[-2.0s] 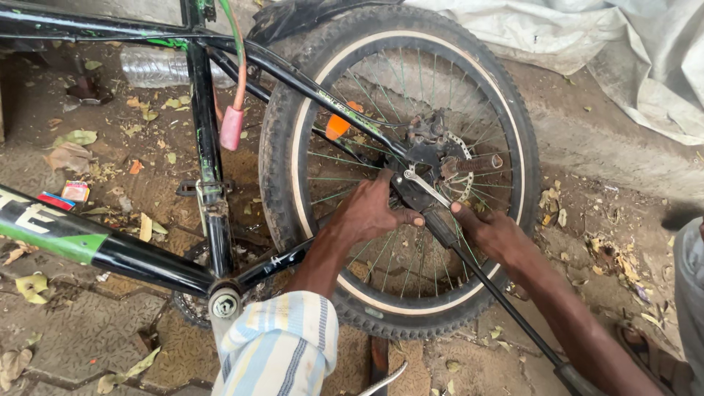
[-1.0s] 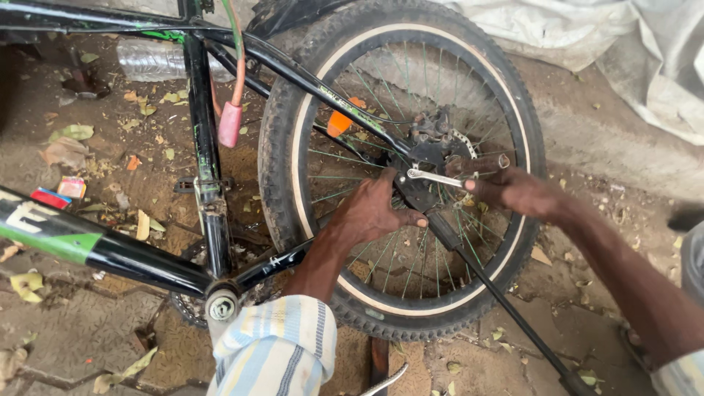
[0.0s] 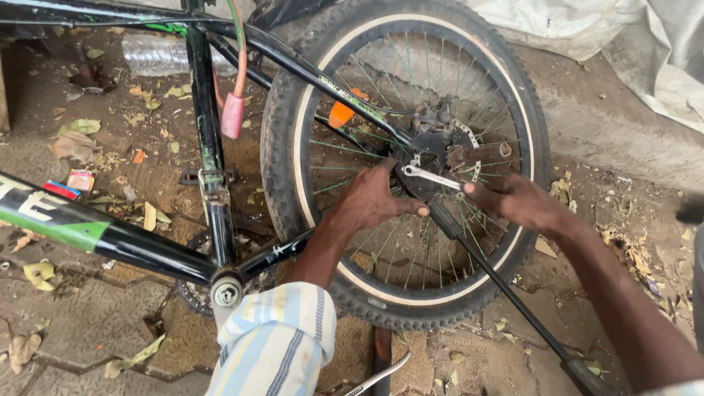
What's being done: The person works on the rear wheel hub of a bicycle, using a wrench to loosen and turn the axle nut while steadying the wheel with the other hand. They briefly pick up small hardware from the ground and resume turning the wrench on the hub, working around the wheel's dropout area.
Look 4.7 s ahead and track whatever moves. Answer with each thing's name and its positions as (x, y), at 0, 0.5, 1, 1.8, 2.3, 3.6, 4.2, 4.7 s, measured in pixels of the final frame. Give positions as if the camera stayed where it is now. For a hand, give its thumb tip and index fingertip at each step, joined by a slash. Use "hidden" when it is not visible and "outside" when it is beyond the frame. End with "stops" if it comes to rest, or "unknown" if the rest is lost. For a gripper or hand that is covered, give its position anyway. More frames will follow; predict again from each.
silver ring wrench: (460, 187) (458, 178) (477, 179) (419, 233) (391, 222) (413, 225) (364, 199) (353, 148)
left hand: (429, 216)/(400, 156) (426, 220)/(406, 168) (425, 209)/(407, 173) (404, 186)/(413, 182) (386, 150)/(409, 176) (391, 190)/(408, 176) (387, 200)/(401, 181) (384, 178)/(390, 163)
right hand: (465, 185)/(497, 212) (464, 178)/(483, 200) (494, 195)/(478, 210) (420, 230)/(406, 234) (397, 217)/(379, 211) (413, 223)/(397, 228) (373, 195)/(355, 196) (368, 146)/(348, 145)

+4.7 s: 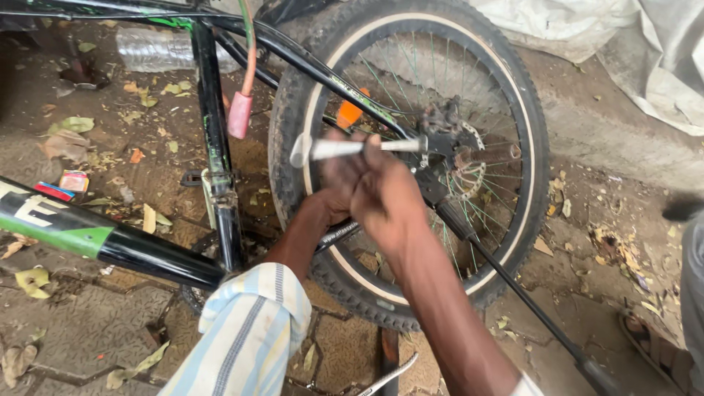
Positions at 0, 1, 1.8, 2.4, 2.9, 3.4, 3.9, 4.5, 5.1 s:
silver ring wrench: (361, 147) (416, 221) (370, 133) (422, 223) (402, 225) (361, 187) (368, 132) (414, 223) (404, 220)
left hand: (387, 177)/(392, 162) (392, 195)/(405, 175) (386, 199)/(393, 194) (393, 188)/(408, 175) (395, 188)/(411, 175) (335, 180)/(356, 181) (374, 174)/(385, 181) (395, 186)/(407, 174) (386, 161)/(411, 185)
right hand: (376, 145)/(356, 144) (411, 218)/(397, 233) (373, 118)/(363, 110) (421, 225)/(404, 233) (404, 215)/(390, 232) (366, 172)/(355, 181) (369, 97)/(359, 92) (411, 218)/(395, 228) (403, 221)/(392, 232)

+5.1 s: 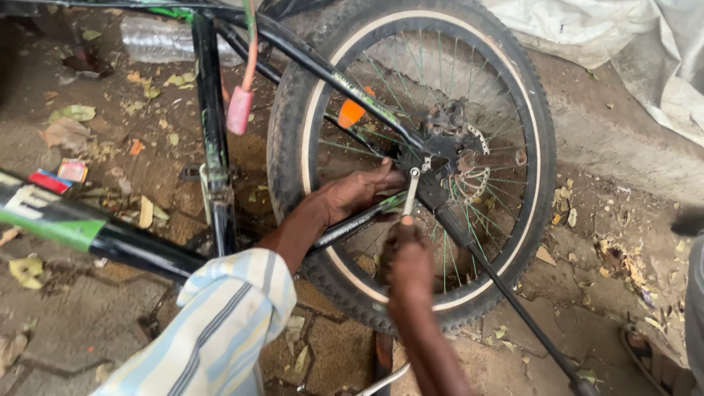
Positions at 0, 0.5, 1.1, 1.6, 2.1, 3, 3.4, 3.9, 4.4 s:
silver ring wrench: (405, 222) (370, 207) (420, 225) (398, 222) (382, 224) (412, 223) (396, 219) (358, 172) (369, 143)
left hand: (389, 161)/(413, 187) (387, 159)/(408, 188) (395, 194)/(406, 181) (394, 202)/(408, 182) (391, 195)/(404, 178) (323, 191)/(336, 155) (304, 178)/(256, 150) (308, 183)/(279, 174) (293, 176)/(259, 154)
right hand: (403, 223)/(391, 234) (372, 206)/(357, 207) (426, 230)/(403, 249) (394, 224)/(382, 246) (376, 234)/(356, 241) (419, 230)/(397, 245) (374, 236)/(358, 237) (358, 159)/(336, 152) (362, 126)/(336, 130)

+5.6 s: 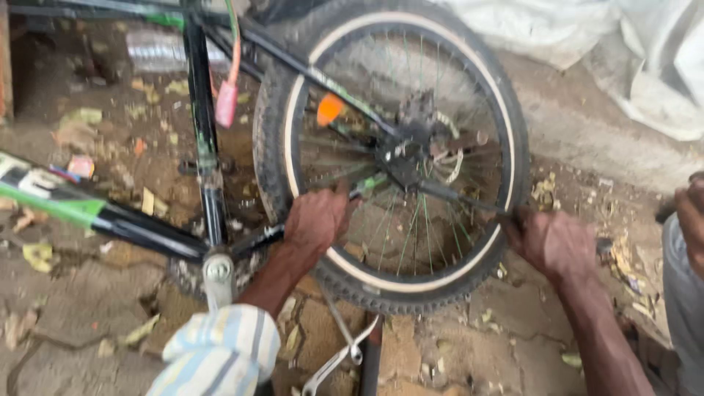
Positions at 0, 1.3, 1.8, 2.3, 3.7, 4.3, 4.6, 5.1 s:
black bicycle kickstand: (484, 206) (480, 259) stops
small slim metal tool: hidden outside outside (424, 373) (391, 351) (400, 354) (407, 361) (410, 367)
right hand: (503, 219)/(523, 231) outside outside (444, 367)/(438, 361) (405, 362)/(400, 348) (404, 358)/(403, 351) (423, 360)/(427, 354) (427, 365)/(427, 353)

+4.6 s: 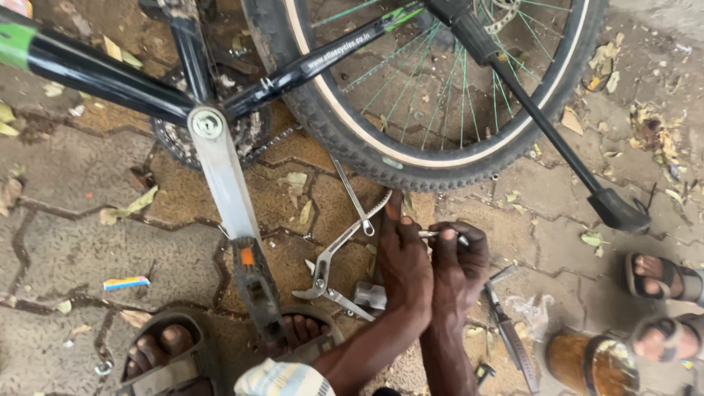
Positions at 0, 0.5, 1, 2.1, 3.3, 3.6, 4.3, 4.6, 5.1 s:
small slim metal tool: (429, 234) (432, 240) (442, 251) (420, 188) hidden hidden hidden hidden hidden
left hand: (403, 222)/(396, 194) (410, 211)/(394, 181) (407, 201)/(406, 203) (411, 191)/(409, 192) unknown
right hand: (446, 234)/(451, 228) (450, 239)/(451, 228) (454, 259)/(443, 256) (425, 211)/(430, 203) outside (639, 306)/(627, 297) (486, 24)/(476, 13) outside outside

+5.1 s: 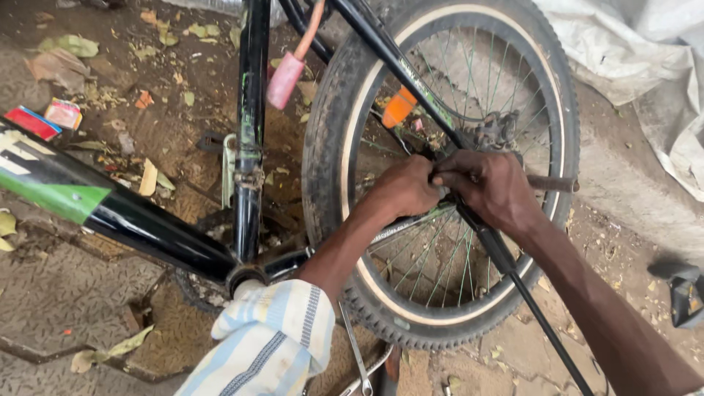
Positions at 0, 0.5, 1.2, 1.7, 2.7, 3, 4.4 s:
left hand: (435, 189)/(430, 186) (423, 192)/(426, 192) (427, 184)/(427, 187) (427, 185)/(423, 183) (441, 181)/(441, 187) (448, 181)/(446, 193) unknown
right hand: (442, 178)/(438, 171) (476, 206)/(466, 186) (469, 216)/(465, 195) (467, 215)/(463, 195) (492, 221)/(486, 202) (492, 220)/(486, 203) outside

